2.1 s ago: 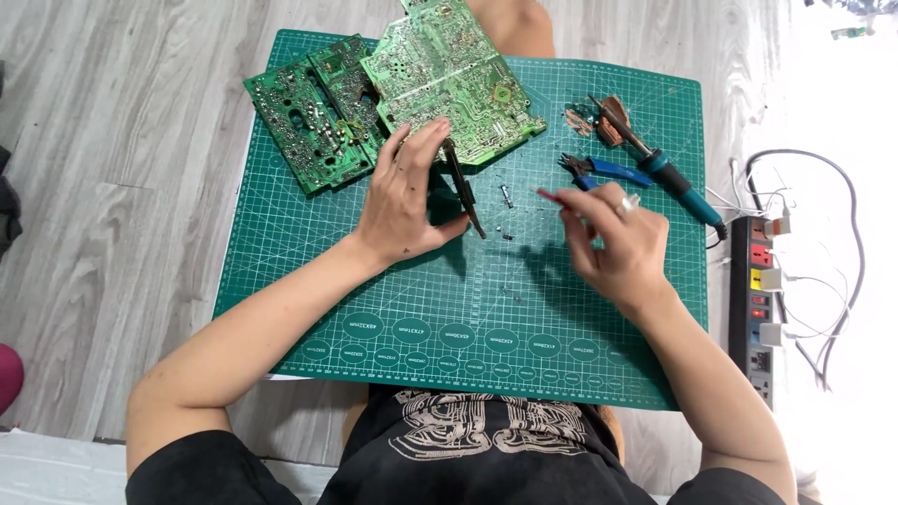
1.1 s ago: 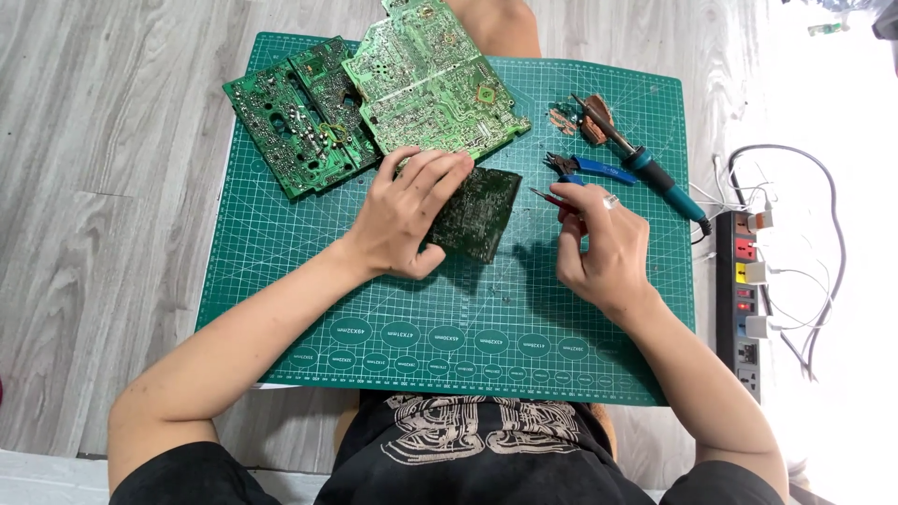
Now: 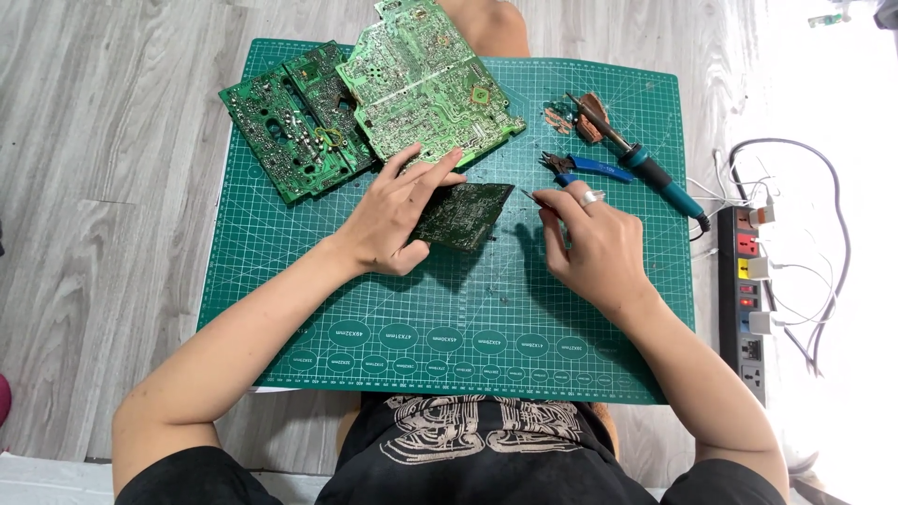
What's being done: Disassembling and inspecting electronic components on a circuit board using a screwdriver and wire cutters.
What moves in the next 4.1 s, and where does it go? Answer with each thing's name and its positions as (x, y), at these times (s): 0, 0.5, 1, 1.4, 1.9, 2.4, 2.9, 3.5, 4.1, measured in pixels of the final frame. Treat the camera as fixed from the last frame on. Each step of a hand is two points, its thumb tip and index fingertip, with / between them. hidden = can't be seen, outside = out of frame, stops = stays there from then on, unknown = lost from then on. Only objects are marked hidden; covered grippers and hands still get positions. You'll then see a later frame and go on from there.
small dark green circuit board: (460, 216) (456, 194) (479, 235) (484, 244) (482, 227) (474, 230) (473, 232) (470, 223) (464, 222)
red-handled screwdriver: (547, 209) (555, 224) (538, 237) (531, 245) (533, 231) (525, 231) (523, 232) (525, 224) (521, 232)
left hand: (421, 245)/(458, 145) (462, 220)/(438, 133) (492, 251)/(475, 171) (497, 265)/(489, 187) (464, 269)/(462, 150) (464, 274)/(447, 141) (464, 277)/(445, 139) (454, 255)/(438, 138) (455, 248)/(438, 135)
right hand: (551, 209)/(535, 198) (525, 230)/(523, 221) (496, 298)/(491, 224) (487, 306)/(491, 186) (479, 295)/(504, 171) (473, 296)/(497, 173) (472, 298)/(497, 175) (481, 285)/(505, 163) (474, 283)/(511, 162)

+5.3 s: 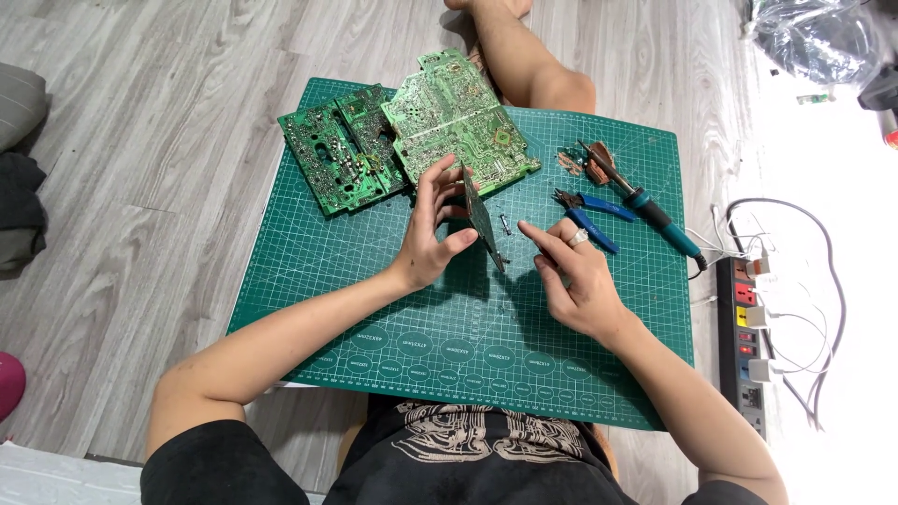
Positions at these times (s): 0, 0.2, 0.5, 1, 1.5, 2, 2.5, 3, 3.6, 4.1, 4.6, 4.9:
red-handled screwdriver: (551, 264) (551, 267) (539, 276) (538, 277) (539, 277) (533, 275) (531, 277) stops
left hand: (481, 234)/(454, 156) (480, 233)/(455, 158) (480, 234)/(453, 158) (480, 232)/(452, 157) (480, 233)/(449, 159) (483, 234)/(449, 157) (486, 236)/(448, 158) (490, 241)/(449, 161) (496, 260)/(457, 166) (507, 270)/(459, 179) (511, 283)/(452, 205) (507, 283)/(452, 212)
right hand: (541, 255)/(519, 222) (537, 257)/(519, 221) (520, 271)/(511, 245) (530, 275)/(508, 257) (532, 276)/(511, 254) (523, 271)/(508, 254) (522, 272)/(510, 251) (523, 273)/(513, 253) (518, 273)/(505, 239) (517, 276)/(500, 249) (521, 275)/(509, 249) (520, 271)/(506, 243)

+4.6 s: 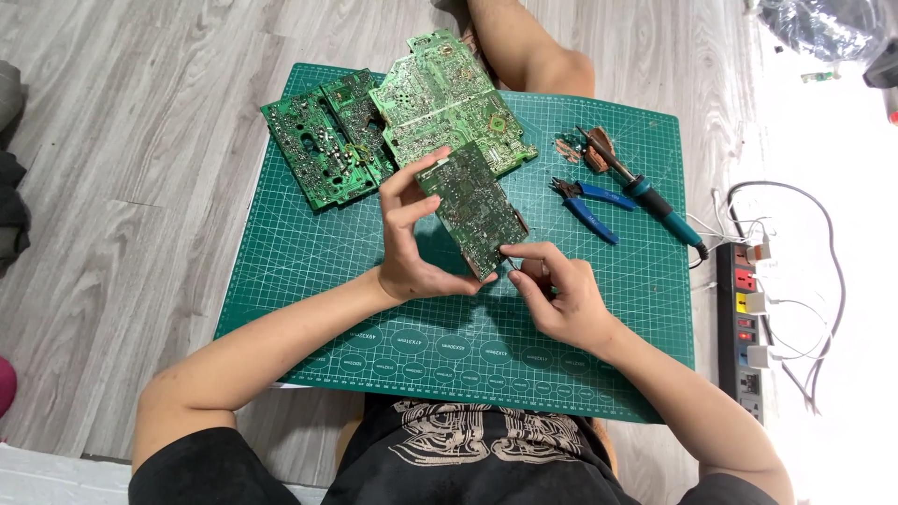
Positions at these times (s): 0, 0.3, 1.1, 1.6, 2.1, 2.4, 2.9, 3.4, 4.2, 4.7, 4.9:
red-handled screwdriver: (525, 282) (525, 279) (526, 285) (532, 276) (543, 246) (546, 246) (538, 252) (532, 267) (536, 275) (537, 281) (537, 283)
left hand: (505, 282)/(443, 201) (502, 281)/(442, 209) (500, 279)/(446, 211) (507, 268)/(454, 204) (509, 268)/(463, 203) (507, 259)/(465, 194) (504, 253)/(476, 179) (503, 250)/(475, 178) (503, 248)/(475, 182) stops
right hand: (516, 272)/(503, 245) (515, 267)/(500, 239) (517, 273)/(509, 239) (520, 266)/(520, 249) (541, 247)/(535, 223) (541, 246)/(535, 222) (530, 251)/(525, 230) (517, 265)/(510, 245) (520, 272)/(514, 258) (521, 269)/(501, 238) (520, 268)/(501, 233)

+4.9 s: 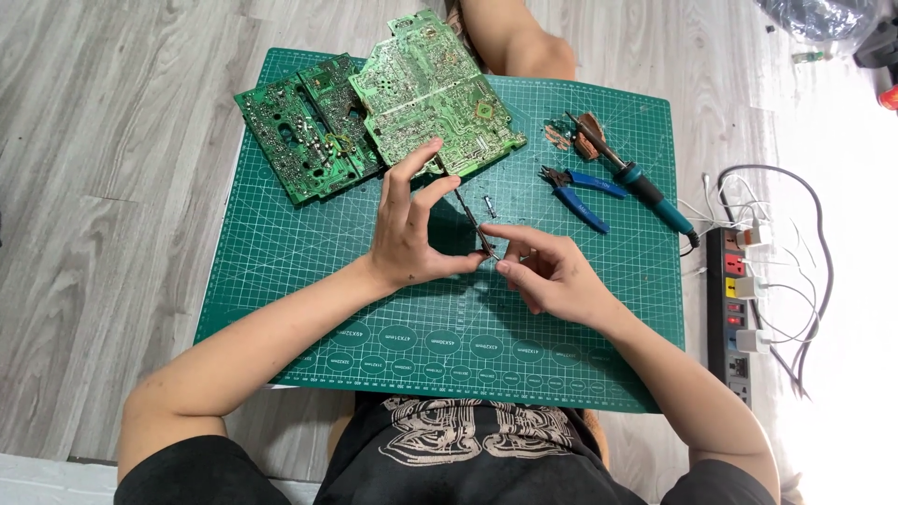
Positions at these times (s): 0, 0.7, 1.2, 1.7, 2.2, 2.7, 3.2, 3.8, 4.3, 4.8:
small dark green circuit board: (467, 209) (466, 209) (468, 210) (467, 210) (470, 206) (466, 211) (468, 216) (472, 223) (478, 230) (463, 256)
red-handled screwdriver: (523, 281) (520, 284) (523, 282) (519, 281) (517, 278) (543, 253) (524, 233) (539, 232) (541, 234) (540, 249)
left hand: (490, 242)/(461, 180) (492, 246)/(464, 186) (493, 248)/(467, 186) (493, 249)/(468, 189) (495, 244)/(472, 184) (497, 248)/(480, 190) (490, 259)/(504, 200) (456, 266)/(476, 167) (470, 273)/(481, 170) (450, 286)/(478, 193)
right hand: (506, 265)/(485, 229) (507, 265)/(483, 227) (507, 266)/(483, 226) (503, 266)/(480, 228) (504, 266)/(482, 224) (541, 232)/(523, 187) (527, 239)/(521, 191) (543, 234)/(528, 191) (545, 235)/(535, 192) (559, 221)/(580, 197)

